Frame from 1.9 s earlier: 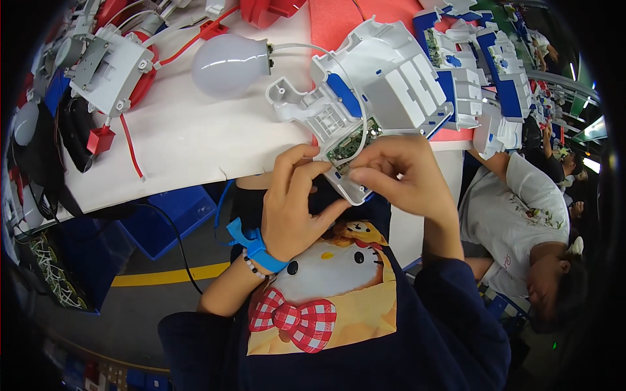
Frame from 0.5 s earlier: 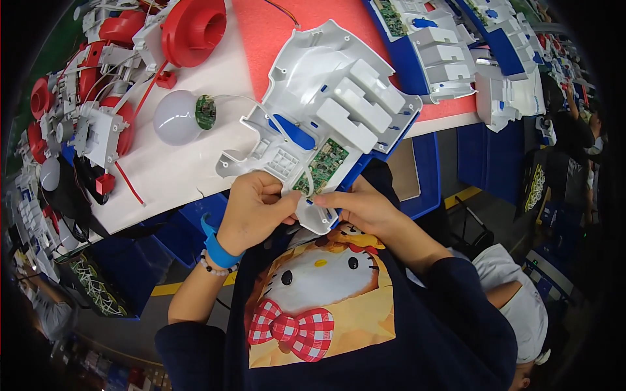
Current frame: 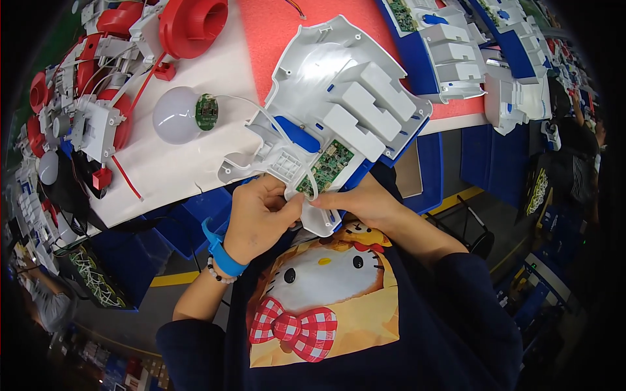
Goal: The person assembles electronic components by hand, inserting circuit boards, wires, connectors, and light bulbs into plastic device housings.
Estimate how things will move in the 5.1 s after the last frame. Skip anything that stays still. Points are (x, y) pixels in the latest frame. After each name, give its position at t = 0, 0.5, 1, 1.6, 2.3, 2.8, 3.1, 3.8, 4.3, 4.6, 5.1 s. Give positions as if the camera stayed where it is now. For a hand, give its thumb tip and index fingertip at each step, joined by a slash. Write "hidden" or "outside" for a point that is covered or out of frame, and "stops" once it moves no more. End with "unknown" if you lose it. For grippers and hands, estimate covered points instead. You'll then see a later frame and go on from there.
white and blue housing with circuit board: (333, 119) (334, 121) (334, 120) (331, 116) (356, 101) (314, 106) (304, 109) (298, 110) (299, 105) (293, 99) (277, 75)
red horn and white motor assembly: (184, 24) (184, 24) (184, 24) (184, 24) (184, 24) (184, 24) (184, 24) (181, 20) (141, 7) hidden hidden
left hand: (299, 198)/(301, 187) (302, 200)/(300, 185) (299, 198)/(298, 183) (293, 194)/(295, 186) (323, 170)/(316, 172) (256, 165)/(265, 162) (236, 162)/(244, 152) (199, 39)/(157, 6) (152, 25)/(114, 8) unknown
right hand: (314, 203)/(310, 164) (313, 204)/(310, 162) (311, 201)/(311, 163) (307, 195)/(304, 164) (342, 162)/(334, 160) (313, 178)/(286, 186) (325, 240)/(300, 236) (332, 187)/(334, 152) (339, 184)/(317, 149) (339, 150)/(318, 104) (289, 145)/(292, 88)

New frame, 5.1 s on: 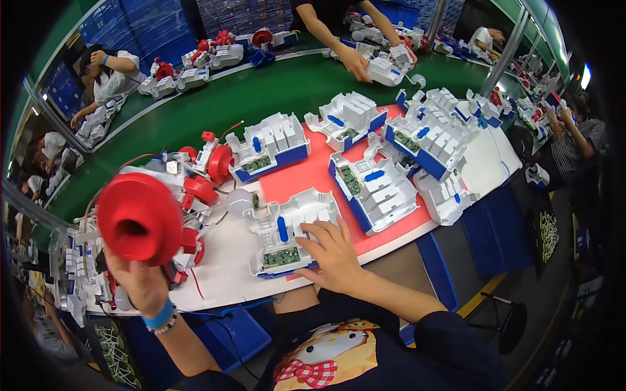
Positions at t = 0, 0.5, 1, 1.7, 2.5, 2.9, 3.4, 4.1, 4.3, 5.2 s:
white and blue housing with circuit board: (295, 232) (285, 246) (285, 246) (285, 246) (305, 238) (306, 235) (305, 235) (310, 238) stops
red horn and white motor assembly: (140, 220) (216, 172) (238, 177) (228, 178) (240, 220) (241, 218) (243, 232) (248, 234) stops
left hand: (138, 257)/(112, 222) (210, 206)/(197, 195) (228, 205)/(225, 195) (214, 206)/(215, 194) (238, 247)/(232, 235) (244, 245)/(232, 232) (250, 256)/(230, 246) (264, 257)/(244, 247) (262, 257)/(242, 248) (260, 257)/(250, 244)
right hand: (304, 269)/(303, 238) (271, 224)/(262, 237) (290, 239)/(300, 260) (306, 257)/(303, 261) (312, 261)/(311, 256) (313, 266)/(311, 260) (305, 280)/(310, 275) (320, 271)/(319, 267) stops

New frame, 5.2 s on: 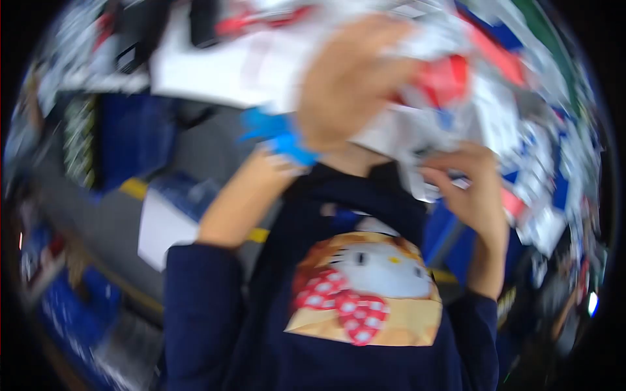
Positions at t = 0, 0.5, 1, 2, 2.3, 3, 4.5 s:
white and blue housing with circuit board: (465, 132) (478, 147) (485, 119) (471, 114) (468, 115) (462, 114) (465, 120)
red horn and white motor assembly: (430, 59) (463, 80) (448, 48) (404, 22) stops
left hand: (392, 92)/(412, 67) (431, 98)/(445, 66) (432, 100)/(419, 37) (420, 206)/(413, 156) (406, 196)/(408, 166) (396, 190)/(404, 161) (396, 195)/(402, 165)
right hand: (430, 173)/(433, 166) (464, 169)/(470, 169) (467, 147)/(473, 147) (427, 161)/(431, 162) (425, 167)/(430, 167) (423, 169)/(429, 165) (421, 177)/(429, 172)

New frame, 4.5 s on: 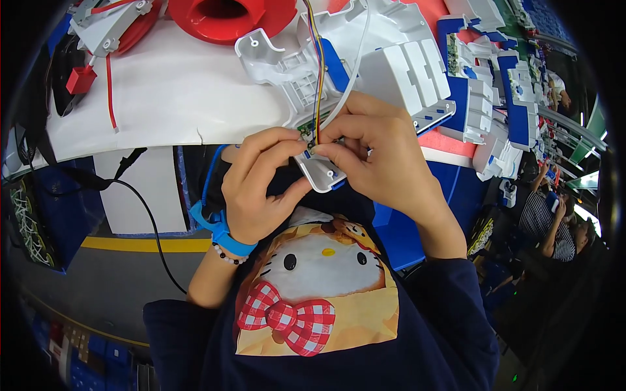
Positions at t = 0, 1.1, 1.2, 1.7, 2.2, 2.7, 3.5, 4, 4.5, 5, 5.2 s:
white and blue housing with circuit board: (357, 73) (356, 72) (356, 71) (357, 70) (359, 66) (352, 80) (343, 82) (344, 82) (348, 83) (337, 88) (340, 88)
left hand: (308, 172)/(299, 143) (314, 169)/(301, 142) (316, 170)/(303, 143) (317, 170)/(309, 147) (313, 162)/(305, 142) (304, 166)/(292, 141) (286, 160)/(285, 151) (289, 167)/(288, 154) (278, 165)/(274, 155) (266, 171)/(266, 158) (265, 170)/(263, 158)
right hand: (325, 147)/(331, 140) (332, 147)/(332, 140) (335, 147)/(332, 138) (343, 141)/(341, 136) (342, 132)/(333, 129) (378, 170)/(381, 171) (303, 159)/(298, 136) (298, 153)/(295, 143) (298, 158)/(287, 133) (285, 162)/(278, 140) (292, 161)/(282, 141)

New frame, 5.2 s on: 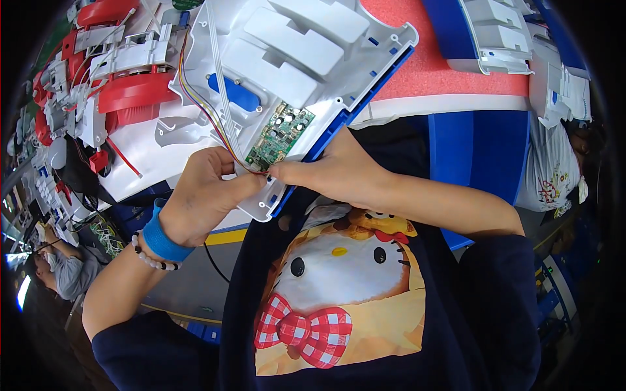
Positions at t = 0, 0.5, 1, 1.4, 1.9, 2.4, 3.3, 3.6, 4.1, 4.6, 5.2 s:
white and blue housing with circuit board: (287, 78) (288, 76) (300, 76) (291, 76) (234, 96) (266, 53) (278, 44) (300, 39) (253, 49) stops
red horn and white motor assembly: (137, 78) (137, 78) (137, 78) (137, 78) (128, 99) (155, 69) (112, 77) (142, 53) (118, 91) (117, 79) (127, 66)
left hand: (261, 178)/(267, 164) (265, 176)/(271, 162) (275, 177)/(281, 155) (261, 152)/(269, 139) (162, 114)/(190, 111) (135, 74)/(166, 64) (253, 32)/outside (205, 88)/(138, 61) (226, 115)/(103, 79) (224, 109)/(101, 73) (215, 107)/(114, 78)
right hand: (279, 165)/(275, 144) (279, 164)/(280, 142) (290, 164)/(291, 131) (290, 141)/(280, 140) (279, 106)/(258, 68) (272, 166)/(237, 128) (266, 118)/(267, 107) (272, 113)/(277, 107) (273, 85)/(259, 69) (262, 142)/(247, 124) (346, 27)/(302, 67)

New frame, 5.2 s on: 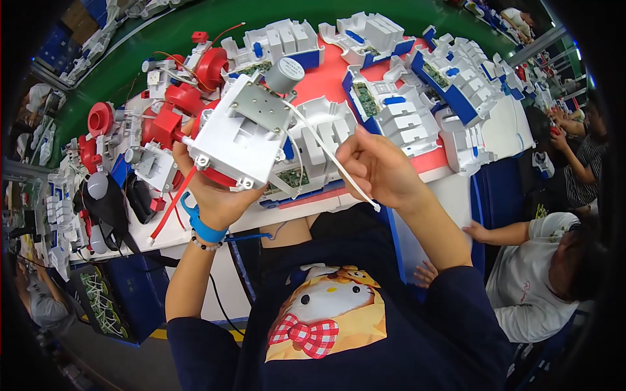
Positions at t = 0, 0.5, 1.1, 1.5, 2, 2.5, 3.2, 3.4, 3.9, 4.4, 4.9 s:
red horn and white motor assembly: (235, 127) (233, 122) (229, 123) (224, 123) (220, 127) (224, 133) (229, 183) (246, 195) (247, 192) (203, 193) (189, 182)
red horn and white motor assembly: (173, 91) (173, 91) (173, 91) (173, 91) (173, 91) (173, 91) (173, 91) (171, 84) (168, 81) (117, 14) (471, 236)
left hand: (265, 180)/(193, 133) (265, 171)/(194, 121) (259, 168)/(188, 125) (254, 167)/(186, 127) (252, 173)/(184, 125) (243, 173)/(187, 130) (256, 208)/(193, 184) (274, 211)/(213, 194) (268, 211)/(212, 195) (230, 210)/(185, 202) (217, 202)/(176, 193)
right hand: (354, 135)/(334, 155) (328, 206)/(326, 200) (320, 209)/(317, 202) (323, 210)/(320, 202) (295, 176)/(295, 170) (285, 171)/(277, 165) (207, 95)/(212, 86) (197, 122)/(178, 103) (183, 117)/(175, 112) (114, 27)/(117, 10) (478, 244)/(488, 225)

